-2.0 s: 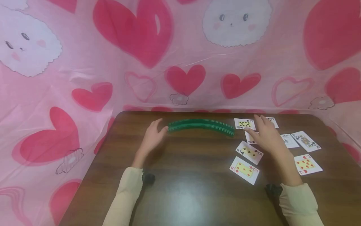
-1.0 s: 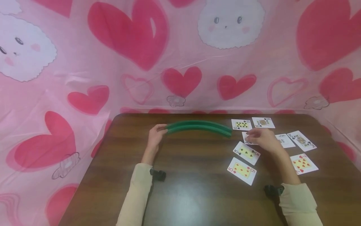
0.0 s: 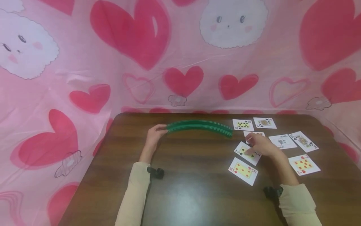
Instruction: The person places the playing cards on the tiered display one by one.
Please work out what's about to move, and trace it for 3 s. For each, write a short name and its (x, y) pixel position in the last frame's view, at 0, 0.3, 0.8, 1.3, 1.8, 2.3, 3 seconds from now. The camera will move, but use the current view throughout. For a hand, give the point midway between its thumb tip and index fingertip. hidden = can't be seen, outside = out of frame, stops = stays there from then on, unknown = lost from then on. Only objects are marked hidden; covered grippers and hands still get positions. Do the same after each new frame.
five of clubs playing card: (248, 153) (248, 153) (247, 149) (245, 139) (240, 130) (230, 118) (213, 105)
right hand: (246, 147) (246, 149) (247, 142) (250, 131) (246, 121) (237, 111) (221, 100)

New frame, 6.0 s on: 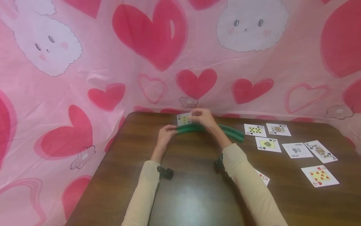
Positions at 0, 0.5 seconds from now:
right hand: (190, 115) (206, 117)

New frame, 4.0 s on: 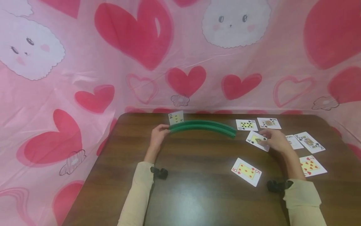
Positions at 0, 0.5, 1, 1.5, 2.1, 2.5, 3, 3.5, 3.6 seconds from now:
ace of spades playing card: (258, 141) (259, 140) (262, 133) (263, 131) (263, 128) (264, 123) (266, 121) (263, 117) (263, 116)
joker playing card: (293, 143) (277, 148) (278, 144) stops
right hand: (261, 138) (263, 136) (266, 128) (270, 127) (272, 126) (273, 120) (275, 116) (273, 112) (272, 112)

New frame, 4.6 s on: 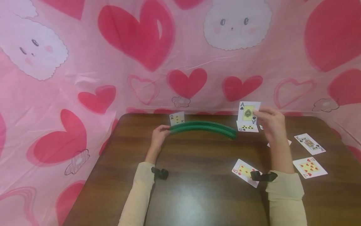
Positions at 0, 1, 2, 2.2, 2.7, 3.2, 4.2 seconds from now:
ace of spades playing card: (248, 113) (227, 109) (213, 110) (210, 111) (200, 115) (190, 119) (181, 123)
right hand: (258, 110) (235, 106) (221, 105) (217, 105) (207, 108) (197, 113) (186, 118)

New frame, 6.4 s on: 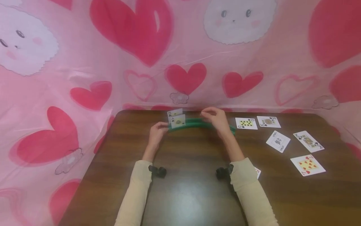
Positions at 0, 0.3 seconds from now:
right hand: (203, 112) (225, 111)

